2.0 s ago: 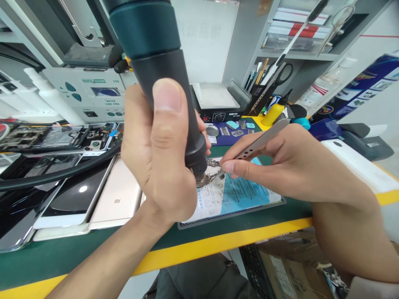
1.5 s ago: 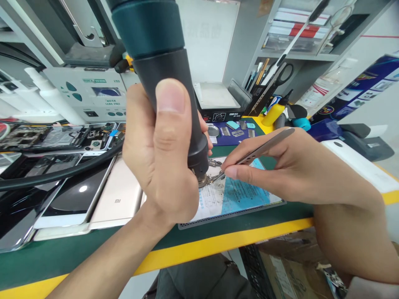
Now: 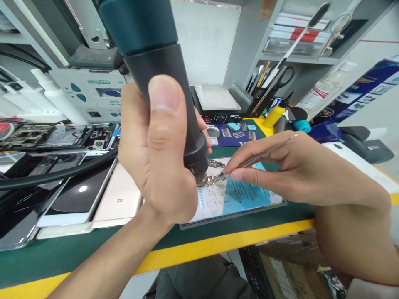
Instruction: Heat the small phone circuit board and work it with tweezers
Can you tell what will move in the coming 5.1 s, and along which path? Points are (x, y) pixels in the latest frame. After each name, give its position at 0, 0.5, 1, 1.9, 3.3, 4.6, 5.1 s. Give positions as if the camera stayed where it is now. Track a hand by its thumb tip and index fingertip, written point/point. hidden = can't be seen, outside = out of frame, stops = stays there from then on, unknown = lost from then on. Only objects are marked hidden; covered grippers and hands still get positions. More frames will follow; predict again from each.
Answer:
black and teal hot air gun: (161, 75) (163, 73) hidden (138, 63) (137, 67) (116, 53) (131, 58)
metal tweezers: (249, 160) (247, 158) (241, 154) (248, 151) (241, 153) (254, 143) (251, 145)
right hand: (235, 179)/(232, 184) (227, 176)/(229, 186) (222, 171)/(234, 183) (230, 172)/(235, 183) (223, 176)/(233, 187) (240, 161)/(241, 168) (240, 168)/(241, 173)

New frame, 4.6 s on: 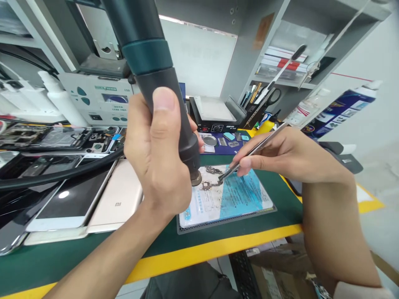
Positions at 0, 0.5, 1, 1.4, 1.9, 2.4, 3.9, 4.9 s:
black and teal hot air gun: (158, 81) (167, 85) (168, 84) (169, 85) (167, 82) (162, 79) (157, 79) (155, 78)
metal tweezers: (251, 153) (249, 154) (255, 150) (250, 149) (249, 139) (243, 143) (236, 148) (239, 148)
black flex cable: (223, 177) (224, 177) (227, 175) (227, 177) (231, 173) stops
right hand: (240, 168)/(240, 174) (239, 174)/(240, 179) (242, 166)/(245, 174) (236, 165)/(235, 163) (231, 151)/(233, 155) (225, 154)/(223, 156) (221, 162)/(225, 172) (222, 160)/(224, 168)

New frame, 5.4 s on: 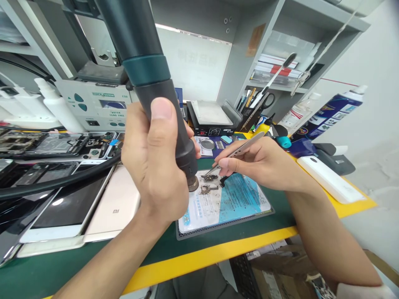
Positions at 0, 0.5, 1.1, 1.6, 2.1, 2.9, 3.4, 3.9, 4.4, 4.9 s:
black and teal hot air gun: (155, 90) (153, 88) (174, 93) (168, 90) (163, 91) (162, 91) (163, 92) stops
metal tweezers: (234, 154) (233, 158) (234, 156) (236, 153) (240, 161) (242, 154) (242, 154) (243, 161) (237, 165) (237, 163)
left hand: (150, 90)/(184, 107) (149, 92)/(183, 103) (188, 109)/(197, 116) (176, 107)/(191, 117) (171, 100)/(187, 121) (170, 98)/(187, 115) (167, 100)/(184, 118) (165, 103)/(182, 117) (167, 100)/(184, 113) (166, 105)/(188, 117)
right hand: (218, 169)/(223, 176) (219, 169)/(218, 175) (218, 168)/(215, 171) (220, 169)/(223, 174) (227, 181)/(230, 189) (227, 169)/(230, 174) (227, 168)/(231, 173) (228, 181)/(233, 188) (223, 180)/(230, 191) (223, 178)/(229, 190)

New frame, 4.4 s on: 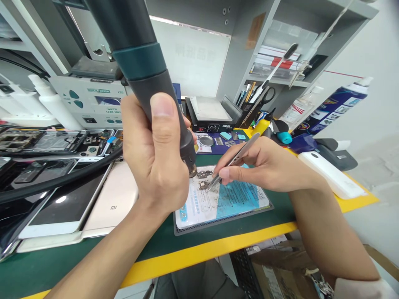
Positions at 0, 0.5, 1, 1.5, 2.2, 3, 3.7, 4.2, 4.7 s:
black and teal hot air gun: (150, 83) (152, 84) (152, 84) (152, 84) (154, 85) (160, 88) stops
right hand: (220, 176)/(228, 187) (219, 173)/(226, 186) (217, 173)/(222, 183) (218, 170)/(221, 179) (211, 172)/(216, 177) stops

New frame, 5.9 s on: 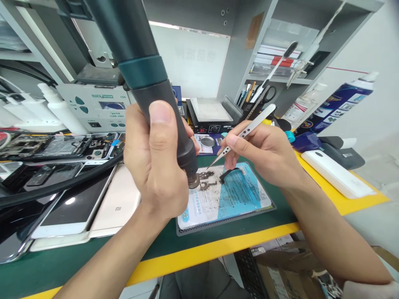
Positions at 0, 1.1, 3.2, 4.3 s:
metal tweezers: (243, 135) (255, 130) (245, 130) (234, 138)
right hand: (223, 139)/(225, 151) (249, 115)/(238, 140) (233, 128)/(229, 142) (218, 139)/(219, 151)

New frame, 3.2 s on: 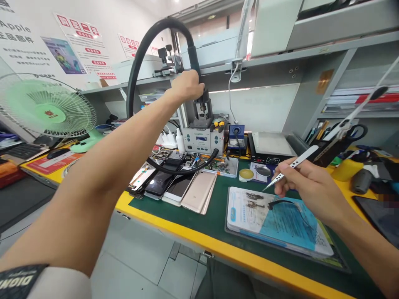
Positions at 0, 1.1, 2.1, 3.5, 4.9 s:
metal tweezers: (291, 167) (280, 171) (278, 172) (289, 167) (288, 168)
left hand: (205, 84)/(200, 88) (153, 205)/(156, 199) (157, 203)/(160, 191) (161, 203)/(159, 194) (176, 185)/(169, 177)
right hand: (277, 163)/(277, 173) (265, 169)/(267, 178) (264, 169)/(266, 180) (277, 163)/(276, 170) (274, 162)/(275, 171)

